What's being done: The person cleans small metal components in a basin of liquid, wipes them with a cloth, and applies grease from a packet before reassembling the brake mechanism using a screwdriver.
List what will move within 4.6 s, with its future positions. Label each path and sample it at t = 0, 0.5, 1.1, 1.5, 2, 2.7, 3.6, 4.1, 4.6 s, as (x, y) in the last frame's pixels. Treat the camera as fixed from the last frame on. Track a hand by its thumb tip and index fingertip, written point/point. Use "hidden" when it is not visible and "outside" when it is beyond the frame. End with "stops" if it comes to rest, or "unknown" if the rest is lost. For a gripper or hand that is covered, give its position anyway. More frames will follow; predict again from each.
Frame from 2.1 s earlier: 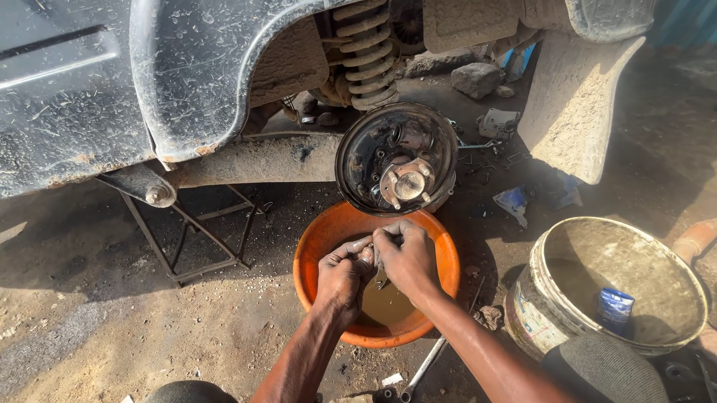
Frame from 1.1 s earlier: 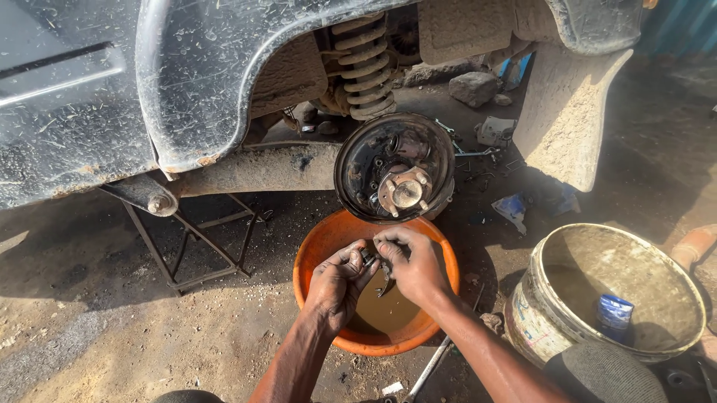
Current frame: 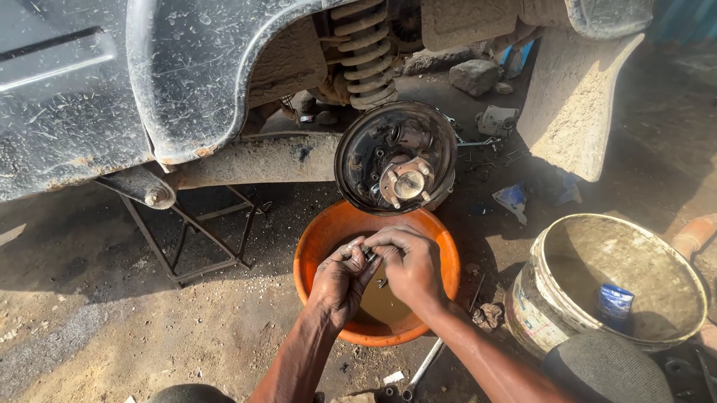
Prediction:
right hand: (382, 253)/(368, 246) (381, 250)/(370, 246) (386, 243)/(374, 236) (401, 239)/(387, 232) (377, 253)/(365, 249) (385, 257)/(366, 250) (385, 252)/(369, 242) (396, 242)/(383, 234) (381, 255)/(368, 247)

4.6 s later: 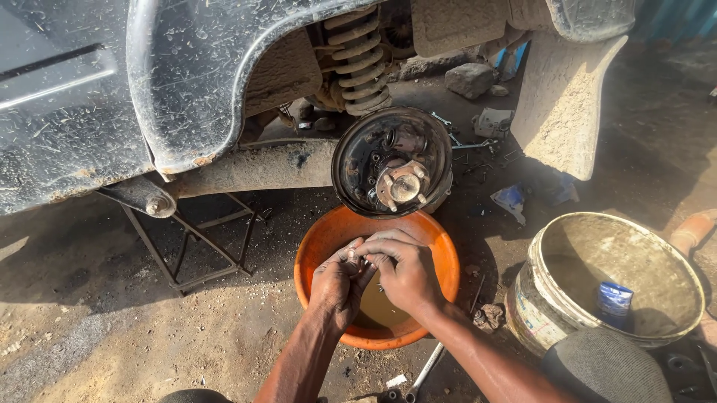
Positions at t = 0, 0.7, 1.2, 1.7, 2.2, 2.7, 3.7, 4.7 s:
small piece of gray sandpaper: hidden hidden hidden hidden hidden (382, 251) (378, 264) (396, 245)
right hand: (378, 255)/(365, 248) (383, 253)/(361, 250) (394, 247)/(374, 244) (379, 252)/(361, 248) (394, 242)/(376, 239) (379, 235)/(376, 248) (376, 244)/(375, 250) (392, 231)/(391, 226)

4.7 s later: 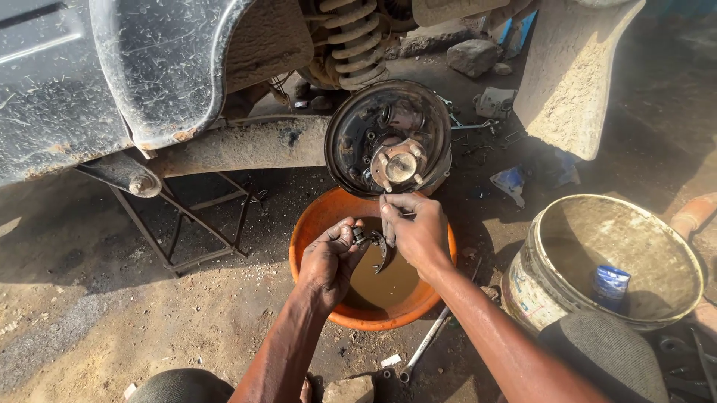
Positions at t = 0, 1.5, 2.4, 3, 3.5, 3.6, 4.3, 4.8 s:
small piece of gray sandpaper: (389, 224) hidden hidden hidden hidden hidden (392, 226) (372, 242)
right hand: (385, 210)/(384, 205) (386, 238)/(363, 231) (387, 230)/(371, 221) (399, 226)/(378, 220) (384, 234)/(363, 229) (383, 234)/(361, 228) (390, 219)/(385, 216) (371, 230)/(367, 240)

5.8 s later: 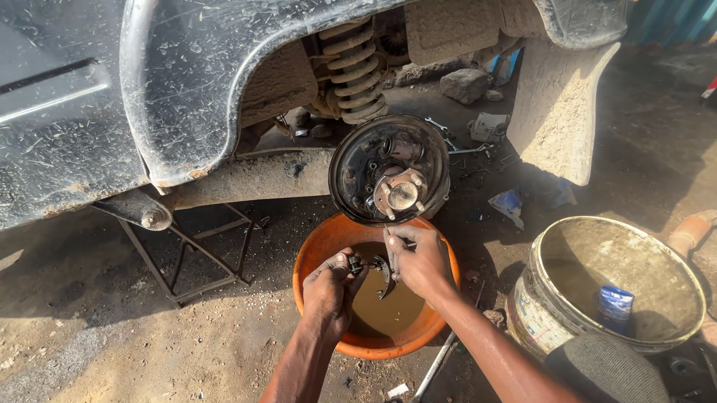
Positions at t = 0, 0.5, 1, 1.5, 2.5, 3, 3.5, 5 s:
small piece of gray sandpaper: (392, 249) hidden hidden hidden hidden (367, 248) hidden (367, 267)
left hand: (342, 257)/(353, 254) (341, 270)/(349, 258) (336, 266)/(349, 255) (340, 273)/(349, 256) (342, 258)/(346, 245) (336, 257)/(348, 250) (340, 255)/(346, 249) (347, 267)/(354, 252)
right hand: (387, 237)/(385, 234) (372, 265)/(357, 254) (377, 262)/(356, 257) (373, 261)/(354, 258) (382, 244)/(370, 236) (373, 251)/(366, 241) (370, 256)/(354, 251) (367, 255)/(365, 260)

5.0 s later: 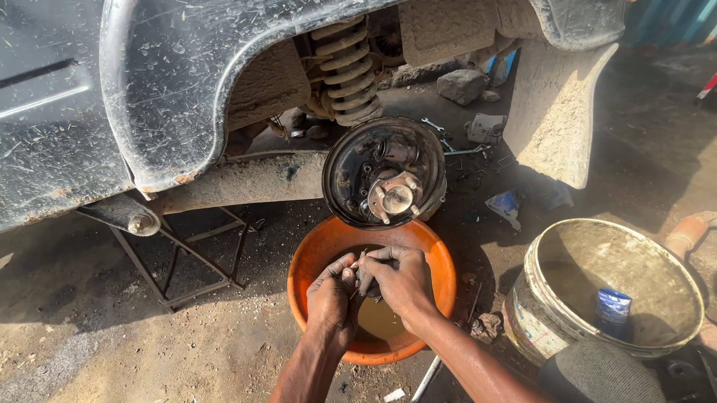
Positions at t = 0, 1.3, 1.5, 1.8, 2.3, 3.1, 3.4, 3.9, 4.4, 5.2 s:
small piece of gray sandpaper: (364, 272) (375, 270) (385, 259) hidden hidden hidden hidden (377, 247) (382, 250) (390, 254)
right hand: (365, 260)/(362, 265) (377, 261)/(376, 260) (384, 249)/(381, 238) (379, 273)/(357, 272) (371, 264)/(354, 260) (385, 263)/(365, 260) (384, 262)/(361, 255) (380, 249)/(372, 236) (364, 273)/(357, 263) (383, 257)/(379, 246)

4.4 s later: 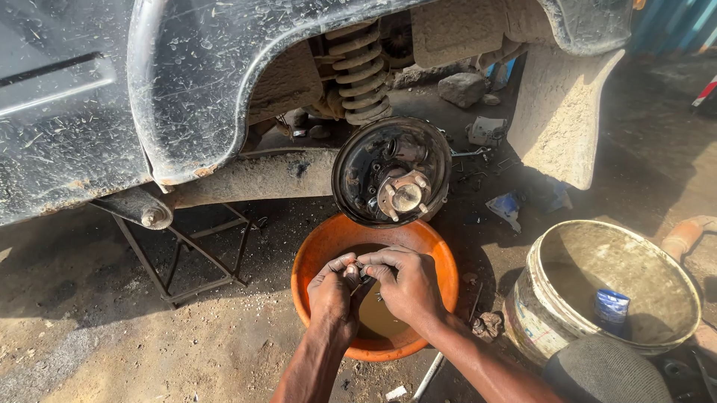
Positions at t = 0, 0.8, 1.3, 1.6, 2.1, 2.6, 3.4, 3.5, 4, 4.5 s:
small metal brake piston: (361, 272) (362, 273) (348, 276) (351, 271) (358, 259) (361, 266) (389, 296) (391, 299) (400, 309) hidden
small piece of gray sandpaper: (388, 249) (395, 253) (381, 257) (379, 256) (391, 248) (387, 253) (469, 289) (484, 281) (508, 273) hidden
left hand: (346, 269)/(352, 258) (346, 264)/(364, 259) (327, 263)/(355, 264) (328, 257)/(355, 261) (360, 267)/(360, 252) (363, 275)/(362, 252) (383, 302)/(383, 294) (383, 309)/(381, 300) (391, 324)/(391, 310) (397, 283)/(399, 282)
right hand: (370, 271)/(363, 262) (388, 256)/(384, 245) (375, 259)/(371, 250) (374, 260)/(370, 250) (386, 252)/(379, 246) (383, 256)/(378, 250) (478, 292)/(469, 284) (491, 290)/(482, 283) (507, 278)/(499, 272) (479, 314)/(479, 320)

